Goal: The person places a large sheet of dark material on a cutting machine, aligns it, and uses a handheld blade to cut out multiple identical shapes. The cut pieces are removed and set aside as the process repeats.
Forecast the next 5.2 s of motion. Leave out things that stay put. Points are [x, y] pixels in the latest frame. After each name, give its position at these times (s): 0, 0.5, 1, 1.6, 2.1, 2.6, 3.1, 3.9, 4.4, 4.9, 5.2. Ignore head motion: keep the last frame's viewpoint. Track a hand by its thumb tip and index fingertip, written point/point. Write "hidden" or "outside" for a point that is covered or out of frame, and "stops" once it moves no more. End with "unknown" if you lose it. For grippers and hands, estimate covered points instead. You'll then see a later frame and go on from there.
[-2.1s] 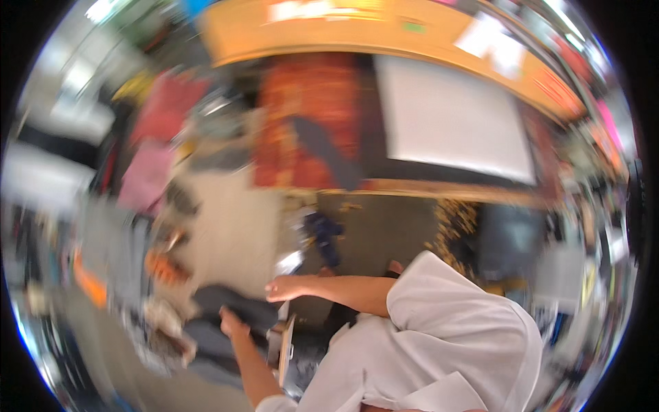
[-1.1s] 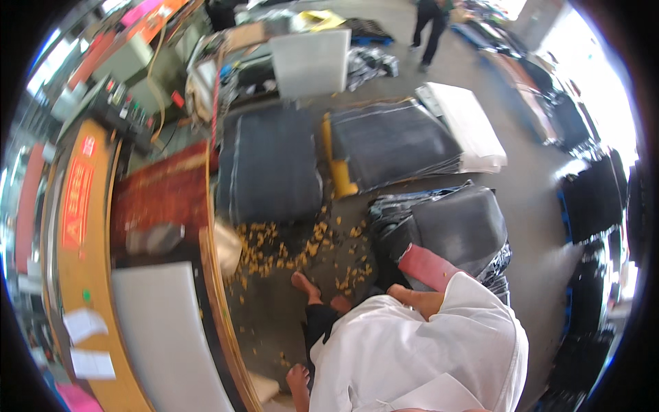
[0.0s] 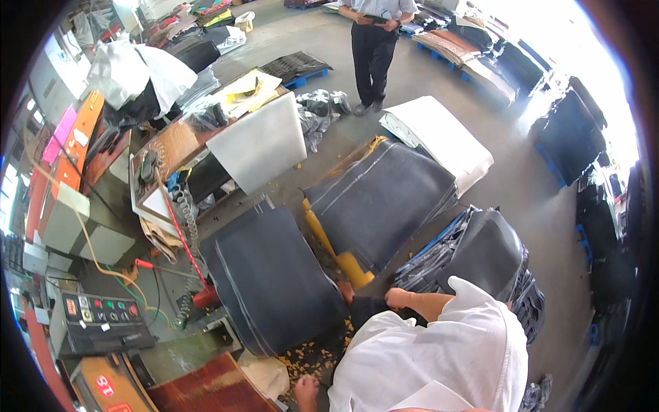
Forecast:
left hand: [308, 375]/[313, 377] [303, 376]/[307, 381] [323, 388]/[322, 395] [323, 384]/[323, 390] [326, 386]/[326, 391] [322, 381]/[322, 386] [318, 376]/[319, 380] [298, 338]/[298, 338] [301, 310]/[303, 312] [304, 335]/[309, 335] [320, 335]/[327, 338]
right hand: [391, 307]/[392, 304] [367, 302]/[371, 298] [356, 301]/[360, 300] [357, 303]/[362, 302] [359, 304]/[362, 301] [360, 303]/[362, 301] [358, 294]/[359, 293] [342, 265]/[344, 267] [333, 260]/[337, 262] [341, 255]/[344, 256] [336, 251]/[340, 249]

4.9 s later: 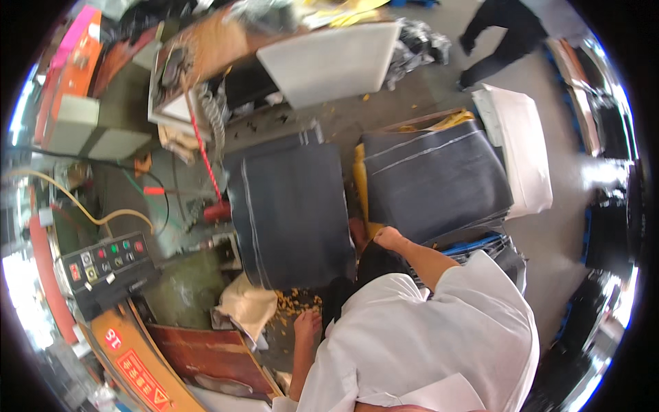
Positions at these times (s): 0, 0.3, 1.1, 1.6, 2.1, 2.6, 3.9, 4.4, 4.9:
large dark rubber sheet: [292, 214] [292, 214] [300, 206] [290, 209] [285, 204] [289, 203] [310, 200] [293, 233] [296, 248]
left hand: [310, 311]/[314, 311] [324, 315]/[328, 317] [345, 320]/[350, 324] [302, 187]/[311, 187] [302, 176]/[309, 176] [302, 186]/[305, 184] [309, 209]/[314, 213] [310, 265]/[311, 269] [304, 279]/[306, 284]
right hand: [376, 242]/[378, 241] [371, 223]/[376, 221] [327, 150]/[330, 141] [313, 190]/[314, 187] [318, 189]/[308, 169] [316, 176]/[313, 168] [306, 177]/[310, 154] [307, 179]/[309, 153] [305, 202]/[299, 190]

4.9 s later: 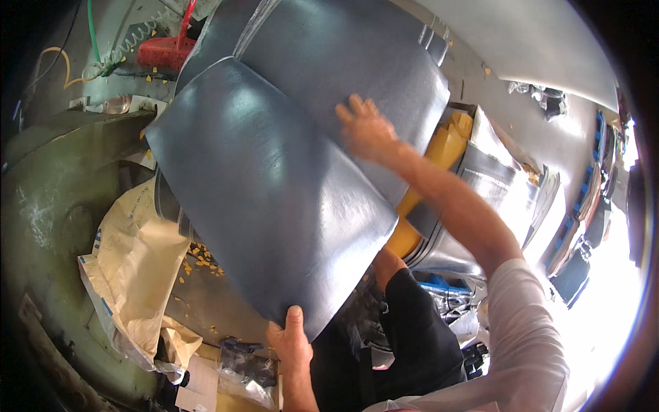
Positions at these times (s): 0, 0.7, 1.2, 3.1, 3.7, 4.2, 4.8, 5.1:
large dark rubber sheet: [270, 191] [254, 273] [247, 304] [262, 361] outside outside outside outside
left hand: [294, 310]/[277, 295] [255, 384]/[243, 375] [236, 409]/[230, 404] outside outside outside outside outside
right hand: [349, 128]/[349, 99] [330, 147]/[337, 110] [331, 144]/[330, 111] [283, 241]/[288, 220] [280, 313]/[278, 299] outside unknown

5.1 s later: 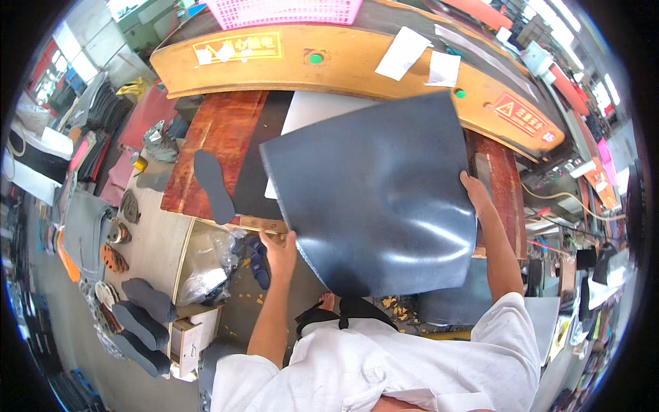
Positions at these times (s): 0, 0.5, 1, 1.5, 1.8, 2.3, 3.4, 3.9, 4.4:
large dark rubber sheet: [373, 196] [369, 181] [377, 168] [377, 168] [372, 164] [379, 158] [386, 149] [367, 147] [367, 147]
sole-shaped metal cutting die: [483, 175] [483, 175] [483, 175] [483, 175] [483, 175] [483, 175] [481, 185] [433, 162] [322, 147]
left hand: [291, 235]/[264, 231] [291, 196]/[287, 208] [294, 164]/[287, 175] [295, 157]/[285, 167] [295, 151]/[290, 153] [290, 145]/[286, 145] [300, 165]/[296, 152] [309, 164]/[306, 151] [296, 179]/[296, 171]
right hand: [462, 171]/[454, 181] [454, 176]/[444, 183] [450, 196]/[457, 207] [448, 189]/[451, 199] [446, 182]/[450, 192] [442, 177]/[440, 179] [470, 199]/[484, 185] [429, 165]/[442, 152] [310, 143]/[337, 123]

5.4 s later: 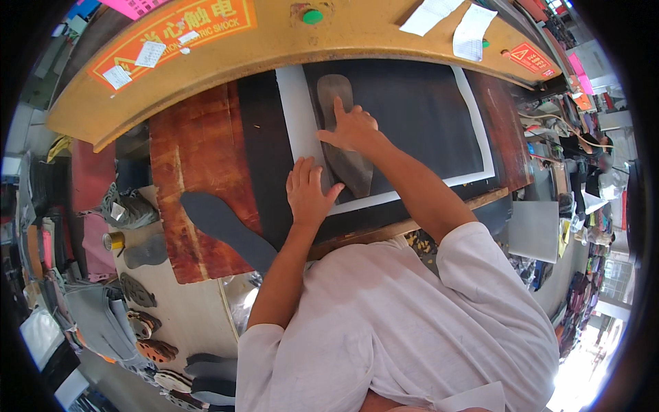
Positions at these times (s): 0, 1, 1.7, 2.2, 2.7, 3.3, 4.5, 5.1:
sole-shaped metal cutting die: [344, 136] hidden hidden [321, 86] [329, 113] [388, 137] hidden hidden
red wooden sliding press table with white cutting board: [366, 160] [367, 99] [372, 99] [357, 118] [374, 139] [378, 158] [388, 91] [376, 86]
left hand: [339, 185]/[320, 169] [306, 104]/[298, 112] [302, 98]/[295, 106] [304, 124]/[307, 138] [331, 162]/[335, 177] [360, 193]/[352, 205] [346, 95]/[337, 103] [344, 88]/[336, 97]
right hand: [323, 136]/[342, 100] [299, 47]/[299, 53] [351, 93]/[354, 96] [363, 120]/[365, 115] [321, 151]/[324, 118] [381, 160]/[381, 133] [467, 64]/[476, 56] [408, 89]/[408, 86]

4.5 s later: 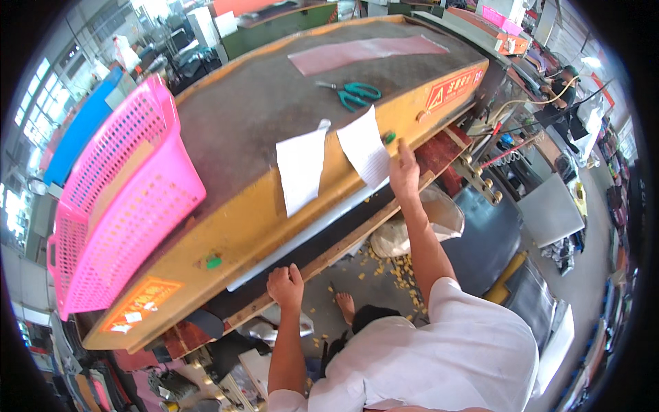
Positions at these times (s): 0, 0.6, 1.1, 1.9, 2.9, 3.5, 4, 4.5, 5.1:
sole-shaped metal cutting die: hidden hidden [293, 249] [368, 278] [337, 245] hidden hidden [325, 232] [375, 264]
red wooden sliding press table with white cutting board: [329, 239] [316, 243] [327, 267] [353, 315] [337, 285] [333, 241] [324, 239] [336, 265] [358, 296]
left hand: [294, 265]/[291, 276] [289, 261]/[286, 272] [310, 288]/[311, 298] [350, 341]/[352, 349] [306, 285]/[308, 297] [304, 255]/[302, 268] [302, 251]/[300, 264] [329, 280]/[327, 293] [368, 319]/[368, 331]
right hand: [390, 161]/[395, 142] [347, 227]/[345, 223] [360, 249]/[360, 241] [378, 303]/[366, 275] [353, 255]/[350, 237] [389, 163]/[390, 144] [349, 226]/[351, 227] [364, 251]/[366, 242] [387, 285]/[376, 256]

